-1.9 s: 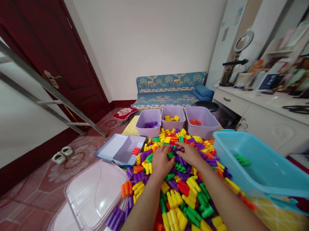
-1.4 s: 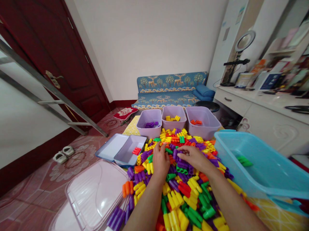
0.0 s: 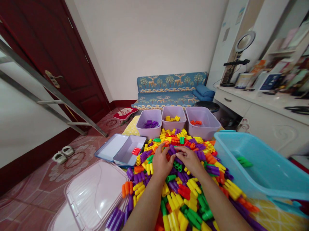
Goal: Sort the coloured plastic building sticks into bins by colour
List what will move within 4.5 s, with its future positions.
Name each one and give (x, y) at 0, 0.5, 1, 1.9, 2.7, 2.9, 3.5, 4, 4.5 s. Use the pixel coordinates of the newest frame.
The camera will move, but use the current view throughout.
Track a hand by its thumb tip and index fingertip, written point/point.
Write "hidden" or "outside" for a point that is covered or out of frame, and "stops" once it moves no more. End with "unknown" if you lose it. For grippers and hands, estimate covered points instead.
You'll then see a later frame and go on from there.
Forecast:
left hand: (173, 155)/(171, 147) (167, 155)/(171, 148) (168, 156)/(174, 148) (166, 154)/(168, 144) (171, 154)/(173, 152) (174, 151)/(175, 155) (157, 211)/(164, 192) outside outside/(182, 210)
right hand: (177, 154)/(174, 148) (175, 157)/(174, 151) (180, 158)/(175, 148) (175, 156)/(173, 144) (194, 165)/(191, 157) (196, 176)/(194, 163) (211, 224)/(203, 202) outside outside/(191, 215)

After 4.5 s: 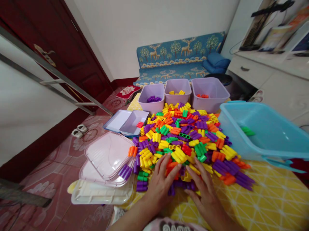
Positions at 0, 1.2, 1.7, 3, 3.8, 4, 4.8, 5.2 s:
left hand: (172, 185)/(180, 166) (152, 132)/(147, 120) (157, 139)/(155, 129) (143, 154)/(151, 142) (129, 168)/(137, 155) (123, 180)/(134, 169) (155, 154)/(161, 154) (179, 140)/(181, 131)
right hand: (192, 184)/(188, 168) (178, 145)/(176, 134) (175, 153)/(171, 143) (154, 163)/(148, 149) (139, 203)/(132, 185) (147, 189)/(146, 181) (182, 150)/(180, 141) (183, 149)/(182, 139)

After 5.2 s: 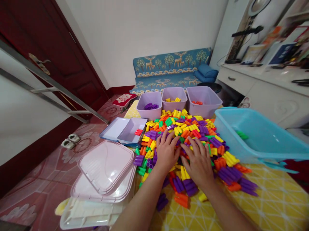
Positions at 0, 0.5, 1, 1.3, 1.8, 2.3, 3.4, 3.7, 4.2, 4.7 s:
green building stick: hidden (169, 121) (169, 121) (171, 122) (232, 106) (239, 128) stops
yellow building stick: hidden hidden hidden hidden hidden hidden (181, 125) (181, 125) (176, 126) (174, 127)
left hand: (179, 147)/(181, 137) (179, 146)/(180, 138) (179, 141)/(180, 134) (177, 132)/(178, 133) (177, 132)/(179, 130) (176, 131)/(178, 131) (176, 133)/(179, 126) (176, 132)/(177, 123) (176, 130)/(176, 123) (172, 128)/(173, 125)
right hand: (184, 155)/(182, 145) (184, 155)/(181, 146) (178, 124)/(170, 119) (176, 122)/(169, 122) (233, 110)/(232, 111) (190, 121)/(187, 114) (180, 114)/(175, 109) (179, 119)/(176, 115) (182, 128)/(179, 122) (183, 130)/(181, 126)

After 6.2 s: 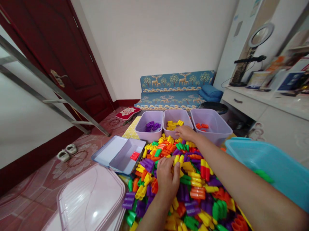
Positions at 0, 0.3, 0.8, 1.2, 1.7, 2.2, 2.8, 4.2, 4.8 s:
red building stick: (205, 173) (205, 173) hidden hidden hidden hidden (194, 171) (189, 151) (180, 167)
yellow building stick: (179, 160) (177, 158) (179, 159) (189, 160) (178, 125) hidden hidden hidden hidden
left hand: (177, 163)/(178, 160) (174, 163)/(175, 156) (174, 162)/(174, 152) (174, 164)/(174, 154) (175, 165)/(177, 158) (181, 170)/(180, 156) (180, 168)/(181, 157) (171, 162)/(171, 152) (177, 167)/(182, 167)
right hand: (176, 134)/(175, 135) (177, 136)/(175, 130) (179, 162)/(179, 159) (186, 153)/(186, 151) (191, 168)/(189, 159) (191, 157)/(188, 151) (201, 173)/(192, 159) (192, 153)/(195, 152) (183, 169)/(178, 164)

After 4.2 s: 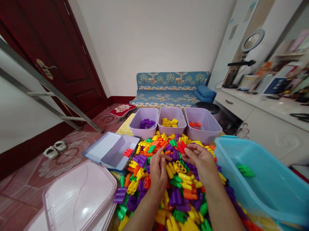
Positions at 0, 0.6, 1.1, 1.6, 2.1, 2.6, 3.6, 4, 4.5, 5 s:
red building stick: (182, 147) (172, 162) (129, 143) (123, 150) stops
orange building stick: hidden hidden hidden (189, 153) (191, 145) (199, 126) stops
purple building stick: hidden hidden hidden hidden hidden hidden (167, 155) (147, 122) (147, 123) hidden
left hand: (164, 158)/(164, 148) (169, 163)/(174, 162) (169, 162)/(173, 161) (169, 162)/(175, 160) (169, 162)/(175, 160) (169, 162)/(176, 160) (169, 159)/(172, 153) (146, 125)/(147, 116) (167, 156)/(175, 152) (166, 159)/(175, 153)
right hand: (184, 148)/(187, 148) (175, 163)/(170, 159) (167, 154)/(161, 149) (192, 155)/(189, 148) (194, 149)/(194, 145) (190, 156)/(185, 148) (180, 153)/(178, 152) (181, 152)/(179, 151) (180, 155)/(178, 152) (178, 159)/(175, 149)

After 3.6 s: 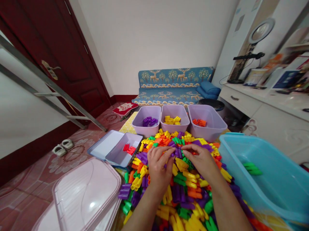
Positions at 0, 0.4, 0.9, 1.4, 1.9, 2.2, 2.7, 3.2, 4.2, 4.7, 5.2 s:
purple building stick: (170, 153) (150, 120) (150, 120) hidden hidden hidden hidden hidden hidden hidden hidden
purple building stick: hidden hidden hidden (177, 153) (179, 152) (182, 149) (179, 150) (154, 121) (153, 121) hidden hidden
yellow building stick: (182, 164) (182, 164) (182, 164) (182, 164) (182, 164) (182, 164) (182, 164) (182, 164) (186, 157) (180, 117) (176, 120)
left hand: (173, 156)/(176, 150) (148, 123)/(149, 113) (170, 153)/(179, 149) (169, 156)/(178, 150) (176, 151)/(177, 146) (178, 151)/(179, 146) (180, 156)/(179, 149) (161, 132)/(158, 120) (180, 162)/(185, 156) (179, 158)/(182, 155) (172, 175)/(178, 169)
right hand: (184, 151)/(181, 149) (185, 149)/(182, 148) (183, 152)/(181, 149) (181, 156)/(179, 147) (179, 155)/(178, 149) (182, 151)/(182, 148) (183, 155)/(181, 149) (185, 150)/(184, 145) (192, 155)/(186, 152) (198, 144)/(199, 134) (185, 173)/(178, 161)

